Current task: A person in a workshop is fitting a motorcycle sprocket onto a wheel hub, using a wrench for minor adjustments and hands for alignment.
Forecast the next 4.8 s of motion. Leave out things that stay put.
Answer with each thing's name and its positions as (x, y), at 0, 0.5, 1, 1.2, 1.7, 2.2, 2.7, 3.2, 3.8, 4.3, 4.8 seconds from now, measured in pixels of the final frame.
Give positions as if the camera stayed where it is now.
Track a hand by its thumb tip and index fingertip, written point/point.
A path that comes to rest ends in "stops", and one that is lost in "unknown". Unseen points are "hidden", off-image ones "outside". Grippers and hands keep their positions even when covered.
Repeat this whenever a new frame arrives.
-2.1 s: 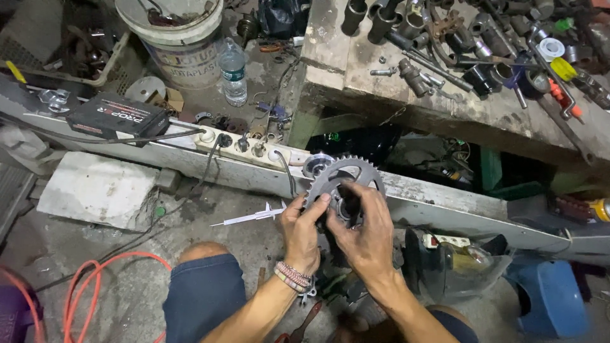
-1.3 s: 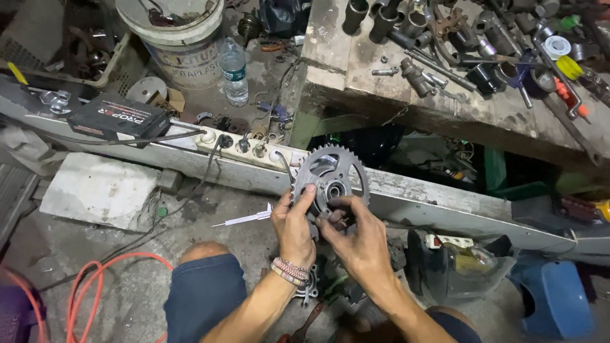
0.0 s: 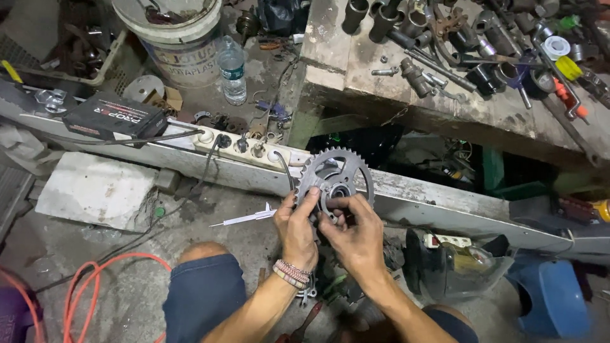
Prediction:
small curved wrench-like metal plate: (325, 204) (328, 206) (329, 207) (327, 206) (327, 206) (333, 205) (336, 207) (338, 209) (338, 207) (335, 206) (331, 207)
left hand: (319, 192)/(312, 190) (320, 194)/(314, 193) (328, 193)/(320, 193) (322, 196)/(314, 197) (326, 195)/(318, 196) (333, 196)/(325, 195) (337, 194)/(329, 194) (330, 193)/(323, 192) (325, 190)/(319, 188) stops
right hand: (322, 216)/(328, 206) (327, 219)/(335, 207) (327, 221)/(333, 213) (325, 220)/(332, 215) (326, 218)/(332, 216) (326, 222)/(350, 186) (334, 224)/(346, 192) (343, 213)/(349, 188) (342, 210)/(346, 184) (340, 209)/(342, 185) (335, 206)/(339, 192)

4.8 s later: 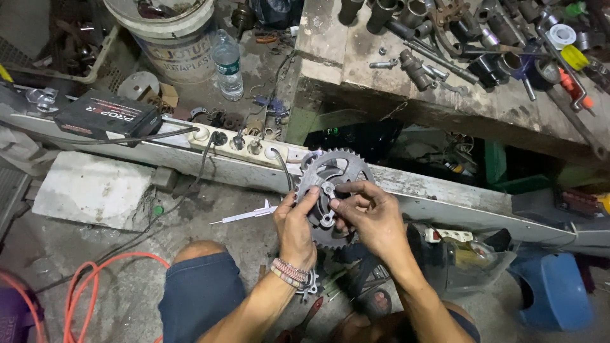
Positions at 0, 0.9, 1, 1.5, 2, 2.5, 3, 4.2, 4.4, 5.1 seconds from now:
left hand: (318, 187)/(314, 185) (318, 190)/(314, 188) (317, 191)/(312, 189) (313, 188)/(312, 185) (322, 190)/(312, 191) (319, 189)/(316, 190) (331, 190)/(326, 193) (316, 177)/(313, 183) (308, 185)/(307, 190) (302, 184)/(313, 181)
right hand: (332, 203)/(336, 189) (329, 202)/(331, 188) (326, 202)/(329, 188) (316, 217)/(339, 188) (327, 217)/(339, 188) (329, 200)/(335, 183) (337, 197)/(334, 183) (359, 189)/(359, 178) (367, 180)/(367, 174) (354, 222)/(352, 175)

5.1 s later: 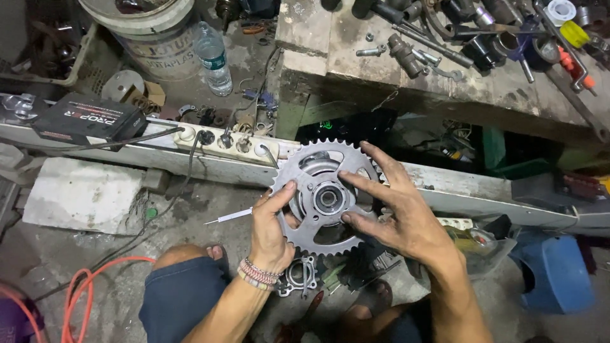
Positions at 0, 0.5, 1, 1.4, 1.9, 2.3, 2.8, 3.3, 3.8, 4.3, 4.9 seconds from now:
grey toothed motorcycle sprocket with hub: (328, 197) (327, 198) (328, 197) (329, 198) (329, 197) (327, 196) (330, 197) (332, 198) (319, 187) stops
small curved wrench-like metal plate: hidden hidden hidden hidden hidden hidden (363, 190) (348, 212) (311, 197) (309, 194) (355, 169)
left hand: (292, 184)/(304, 180) (289, 184)/(300, 189) (289, 185)/(302, 182) (291, 185)/(302, 185) (293, 184)/(301, 190) (293, 183)/(299, 191) (292, 180)/(290, 191) (306, 179)/(303, 188) (291, 173)/(292, 180) (288, 171)/(287, 182) (284, 179)/(281, 190)
right hand: (347, 223)/(343, 174) (357, 208)/(364, 152) (380, 187)/(378, 161) (351, 227)/(348, 175) (352, 226)/(353, 165) (346, 226)/(342, 178) (369, 193)/(363, 182) (355, 193)/(353, 183) (326, 198)/(333, 191) (324, 204)/(332, 189) (357, 186)/(369, 181)

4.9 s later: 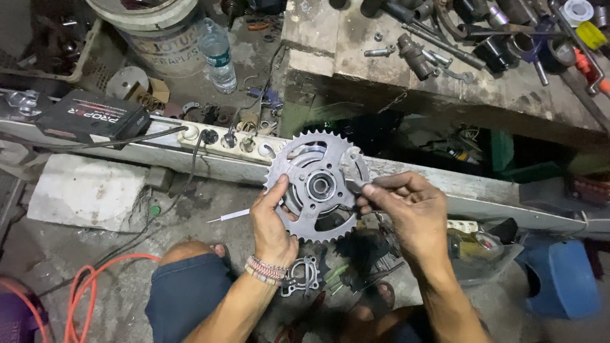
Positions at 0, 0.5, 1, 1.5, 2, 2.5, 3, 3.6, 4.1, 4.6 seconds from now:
small curved wrench-like metal plate: (359, 171) (314, 196) (310, 199) (309, 198) (311, 198) (314, 198) (310, 200) (316, 199) (321, 197) (335, 222)
left hand: (286, 180)/(284, 191) (292, 182)/(288, 192) (292, 181)/(290, 198) (293, 181)/(286, 202) (291, 181)/(296, 181) (298, 177)/(292, 185) (298, 178)/(295, 185) (300, 181)/(297, 186) (302, 177)/(298, 183) (301, 175)/(297, 183)
right hand: (361, 190)/(373, 184) (327, 210)/(336, 196) (314, 228)/(318, 207) (314, 227)/(318, 204) (319, 215)/(323, 209) (322, 210)/(324, 206) (320, 214)/(322, 208) (323, 216)/(322, 209) (326, 213)/(325, 208) (347, 197)/(339, 194)

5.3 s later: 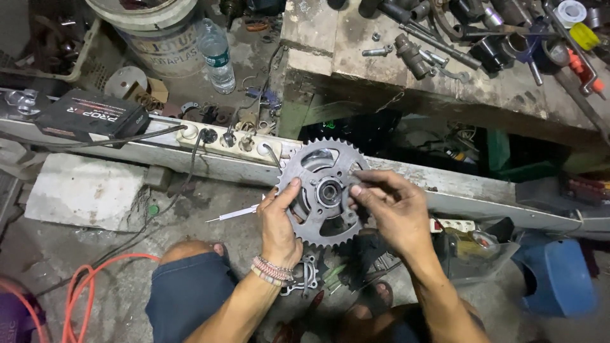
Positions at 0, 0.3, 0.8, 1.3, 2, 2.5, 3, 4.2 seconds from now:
grey toothed motorcycle sprocket with hub: (328, 191) (336, 202) (342, 208) (340, 208) (334, 195) (341, 192) stops
small curved wrench-like metal plate: (347, 202) (324, 208) (327, 210) (326, 211) (319, 199) (324, 199) stops
left hand: (304, 173)/(299, 182) (313, 185)/(311, 187) (320, 189)/(320, 196) (318, 190)/(317, 191) (299, 181)/(299, 186) (334, 197)/(316, 181) (337, 207)/(318, 185) (338, 212)/(320, 182)
right hand: (350, 191)/(357, 174) (333, 198)/(334, 188) (333, 196)/(334, 189) (345, 189)/(345, 175) (370, 173)/(388, 147) (380, 170)/(386, 148) (383, 172)/(390, 150) (378, 174)/(385, 151)

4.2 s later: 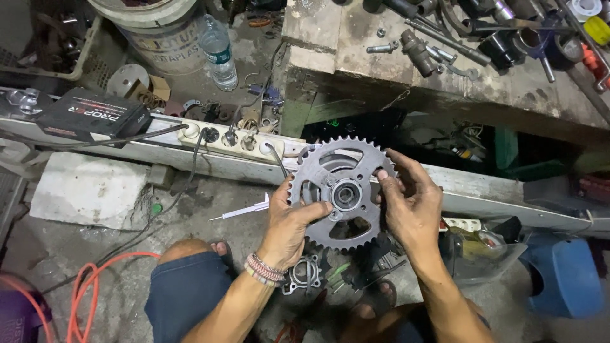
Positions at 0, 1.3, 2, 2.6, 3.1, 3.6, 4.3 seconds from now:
grey toothed motorcycle sprocket with hub: (343, 193) (342, 193) (341, 192) (331, 183) (322, 181) (331, 194) (338, 201)
small curved wrench-like metal plate: (327, 200) (325, 198) (325, 197) (316, 191) (311, 192) (320, 203) hidden
left hand: (341, 213)/(323, 183) (338, 208)/(320, 179) (337, 190)/(318, 174) (300, 174)/(302, 166) (307, 171)/(303, 174) (319, 184)/(313, 187) (319, 197)/(317, 201)
right hand: (383, 174)/(390, 150) (383, 172)/(390, 148) (380, 172)/(401, 142) (325, 214)/(333, 205) (314, 215)/(319, 201) (313, 216)/(319, 208) (326, 222)/(335, 204)

